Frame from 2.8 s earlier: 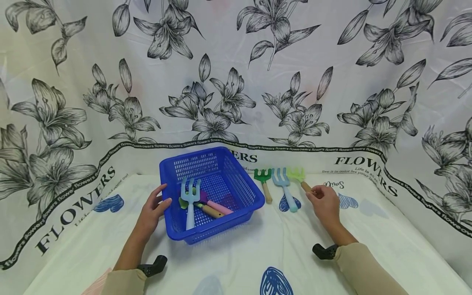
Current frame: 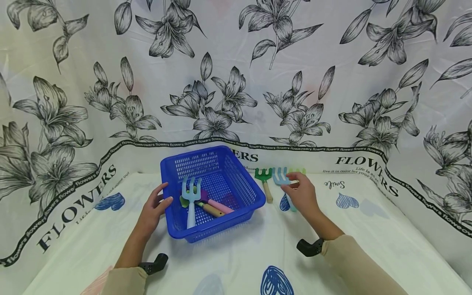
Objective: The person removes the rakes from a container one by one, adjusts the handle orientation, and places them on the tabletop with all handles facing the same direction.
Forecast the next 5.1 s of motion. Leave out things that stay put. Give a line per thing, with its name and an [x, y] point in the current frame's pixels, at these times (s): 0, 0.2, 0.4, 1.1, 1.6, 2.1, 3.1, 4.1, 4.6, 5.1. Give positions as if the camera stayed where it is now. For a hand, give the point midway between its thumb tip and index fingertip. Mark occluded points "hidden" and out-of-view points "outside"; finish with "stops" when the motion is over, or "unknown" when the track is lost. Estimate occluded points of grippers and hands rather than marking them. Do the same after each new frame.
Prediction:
right hand: [280, 181] [273, 179] [263, 177] [227, 181] [216, 182] [211, 191] [209, 205] [209, 209] stops

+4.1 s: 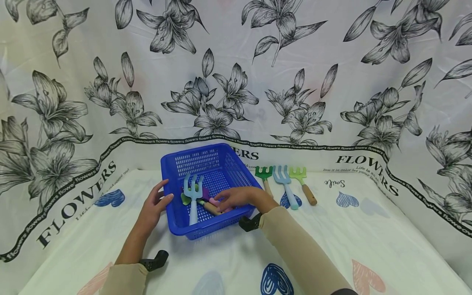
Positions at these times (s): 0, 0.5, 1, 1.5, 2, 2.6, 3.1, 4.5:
purple toy rake with pink handle: [212, 201] [213, 199] [213, 199] [212, 193] [213, 190] [213, 185] [214, 180] [230, 160]
right hand: [209, 207] [210, 208] [210, 208] [210, 199] [215, 186] [221, 181] [223, 176] [239, 163]

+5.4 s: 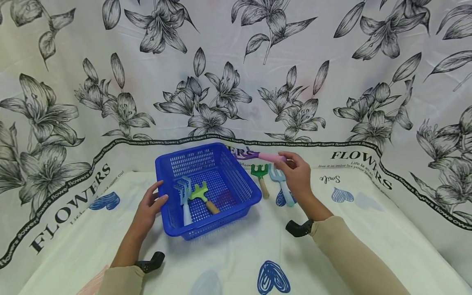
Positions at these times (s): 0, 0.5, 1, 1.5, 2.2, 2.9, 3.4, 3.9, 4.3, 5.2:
purple toy rake with pink handle: [261, 156] [280, 162] [298, 168] [311, 174] [324, 177] [322, 182] stops
right hand: [273, 157] [293, 162] [311, 168] [323, 173] [334, 180] [331, 194] [329, 199] [329, 200] [328, 190] [291, 182]

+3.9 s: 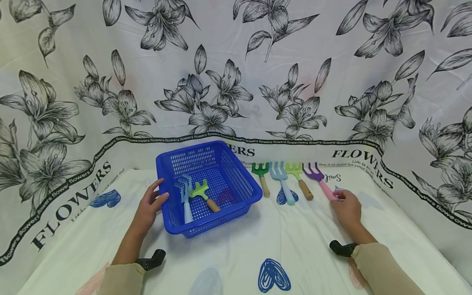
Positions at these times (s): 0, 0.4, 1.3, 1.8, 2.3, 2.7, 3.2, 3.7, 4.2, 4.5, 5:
right hand: [330, 198] [329, 189] [292, 181] [268, 178] [245, 180] [228, 182] [212, 180] [204, 188] [202, 202] [202, 204] [208, 203]

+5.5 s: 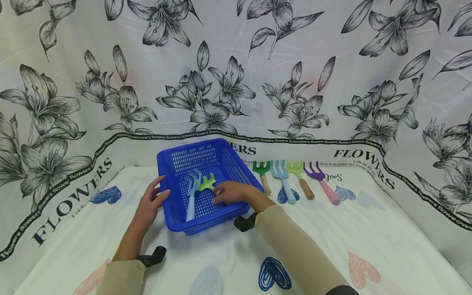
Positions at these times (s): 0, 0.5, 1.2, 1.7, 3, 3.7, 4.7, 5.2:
lime green toy rake with wooden handle: [214, 189] [217, 184] [217, 182] [217, 177] [226, 160] [255, 157] [307, 167] [324, 177]
right hand: [207, 199] [211, 188] [218, 178] [221, 174] [240, 163] [276, 158] [322, 169] [344, 176]

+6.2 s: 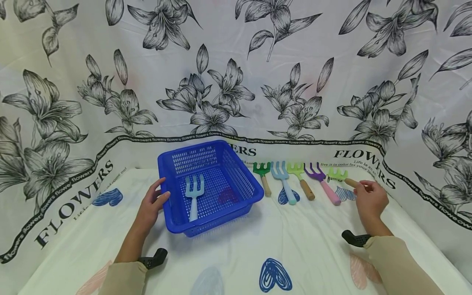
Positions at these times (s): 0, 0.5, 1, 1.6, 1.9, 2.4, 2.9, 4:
right hand: [359, 183] [355, 190] [354, 196] [354, 197] [354, 195] [340, 179] [317, 171] [259, 171]

